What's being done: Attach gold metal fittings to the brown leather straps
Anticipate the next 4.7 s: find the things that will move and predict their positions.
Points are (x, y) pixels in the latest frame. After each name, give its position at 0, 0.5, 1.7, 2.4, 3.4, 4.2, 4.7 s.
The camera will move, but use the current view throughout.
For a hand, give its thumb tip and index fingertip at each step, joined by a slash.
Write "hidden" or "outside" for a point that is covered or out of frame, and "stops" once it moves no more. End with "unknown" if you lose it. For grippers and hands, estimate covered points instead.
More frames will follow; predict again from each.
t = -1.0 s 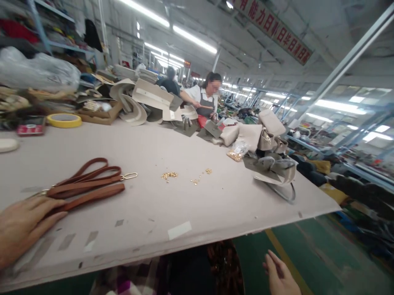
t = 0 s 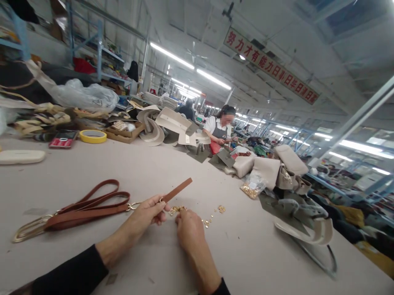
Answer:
brown leather strap with gold clasp: (169, 197) (173, 205) (176, 210) (178, 208) (171, 206) (184, 210) (186, 211)
small gold rivet post: hidden (180, 209) (173, 213) (176, 207) hidden hidden hidden
left hand: (169, 202)/(167, 205) (170, 205)/(174, 205) (173, 213)/(178, 211) (171, 218)/(175, 213) (173, 214)/(172, 213) (169, 217)/(172, 221) (170, 221)/(177, 222)
right hand: (181, 220)/(177, 223) (184, 207)/(182, 210) (174, 213)/(172, 216) (174, 214)/(176, 215) (206, 222)/(202, 218) (176, 220)/(172, 225) (178, 221)/(173, 226)

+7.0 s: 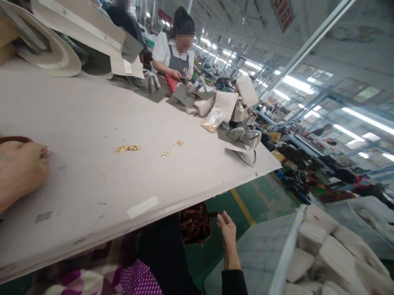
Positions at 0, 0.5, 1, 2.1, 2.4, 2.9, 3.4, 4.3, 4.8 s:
brown leather strap with gold clasp: (3, 172) (3, 172) hidden (105, 163) (108, 168) (115, 160) (122, 157) (112, 173) (114, 169)
small gold rivet post: hidden hidden hidden (118, 140) (114, 148) (116, 147) (122, 142) hidden hidden
right hand: (218, 213)/(220, 210) (195, 187)/(193, 182) (144, 157)/(141, 155) (122, 139)/(125, 140) (115, 145)/(117, 146) (118, 148)/(118, 149) (117, 148)/(127, 149) (169, 148)/(166, 146) (123, 147)/(124, 149)

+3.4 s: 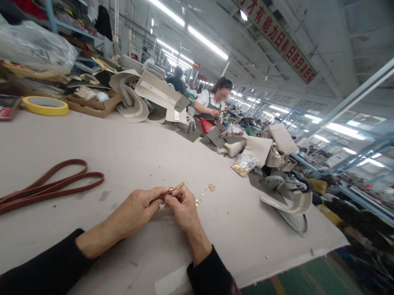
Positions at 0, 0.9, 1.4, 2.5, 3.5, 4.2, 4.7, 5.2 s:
brown leather strap with gold clasp: (160, 197) (141, 219) (140, 213) (138, 216) (174, 227) hidden hidden hidden
brown leather strap with gold clasp: (37, 184) (37, 184) (37, 184) (37, 184) (37, 184) (37, 184) (37, 184) (4, 192)
left hand: (165, 200)/(176, 194) (166, 201)/(170, 195) (165, 197)/(166, 200) (166, 196)/(166, 200) (160, 191)/(163, 189) (145, 189)/(144, 183) (23, 193)/(18, 195) outside
right hand: (166, 197)/(173, 198) (205, 195)/(202, 193) (171, 197)/(172, 200) (171, 193)/(177, 187) (199, 204)/(195, 202) outside (201, 240)/(196, 227) (169, 204)/(170, 194)

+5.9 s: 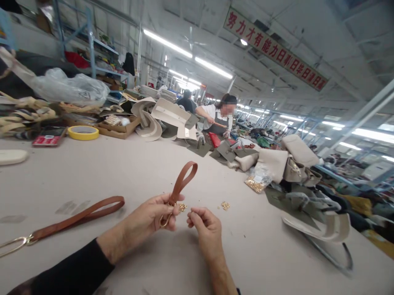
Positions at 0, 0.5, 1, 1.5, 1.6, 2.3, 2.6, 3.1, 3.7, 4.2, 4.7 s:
brown leather strap with gold clasp: (175, 194) (182, 203) (183, 211) (186, 212) (187, 213) (179, 202) (179, 210) (182, 211) (183, 211) stops
small gold rivet post: (189, 214) (184, 218) (179, 220) (180, 220) (180, 221) hidden hidden hidden hidden hidden hidden
left hand: (178, 210)/(183, 201) (178, 210)/(184, 203) (180, 221)/(188, 216) (180, 223)/(190, 218) (180, 223)/(191, 217) (175, 203)/(182, 203) (180, 214)/(184, 207) (178, 216)/(180, 216) (175, 218)/(180, 219) (176, 219)/(184, 220) (182, 223)/(182, 228)
right hand: (192, 212)/(190, 213) (189, 219)/(188, 217) (181, 220)/(181, 220) (182, 221)/(185, 223) (183, 221)/(187, 223) (219, 223)/(212, 217) (216, 218)/(211, 214) (184, 222)/(182, 222) (185, 222)/(177, 223) (186, 221)/(182, 222) (186, 222)/(186, 219)

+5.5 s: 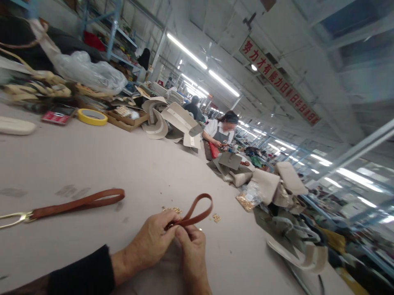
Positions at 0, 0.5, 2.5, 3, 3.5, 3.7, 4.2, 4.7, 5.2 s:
brown leather strap with gold clasp: (185, 222) (189, 224) outside hidden hidden hidden hidden hidden hidden
brown leather strap with gold clasp: (62, 208) (62, 208) (62, 208) (62, 208) (83, 203) (91, 200) (172, 193) (170, 202) (178, 205)
left hand: (182, 228)/(186, 233) (186, 231)/(193, 221) (168, 213)/(166, 198) unknown
right hand: (181, 230)/(176, 223) (183, 235)/(181, 223) outside outside (168, 232)/(171, 218) (173, 225)/(171, 218) (178, 211)/(175, 213) (187, 222)/(181, 223) (178, 214)/(175, 215)

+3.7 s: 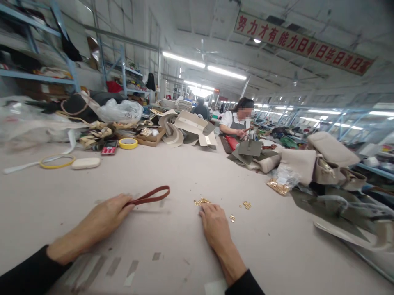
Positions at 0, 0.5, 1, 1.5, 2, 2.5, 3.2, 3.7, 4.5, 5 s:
brown leather strap with gold clasp: (139, 201) (200, 184) (198, 188) (202, 191) (201, 194) (206, 195) (196, 189) (196, 192) (200, 198) (203, 196)
small gold rivet cap: hidden hidden hidden hidden hidden hidden hidden (230, 216) (202, 207) (201, 205)
left hand: (136, 204)/(134, 209) (199, 192)/(199, 189) (199, 196)/(201, 193) (204, 200)/(205, 198) (201, 204)/(206, 203) (203, 206)/(210, 200) (195, 191)/(199, 193) (201, 202)/(200, 202) (198, 204)/(201, 207) (198, 206)/(204, 206)
right hand: (201, 212)/(199, 207) (204, 201)/(202, 203) (214, 209)/(209, 211) (203, 201)/(200, 202) (202, 204)/(199, 204) (203, 203)/(206, 205) (236, 216)/(234, 212) (235, 219)/(231, 218) (209, 210)/(206, 212) (207, 207)/(203, 209)

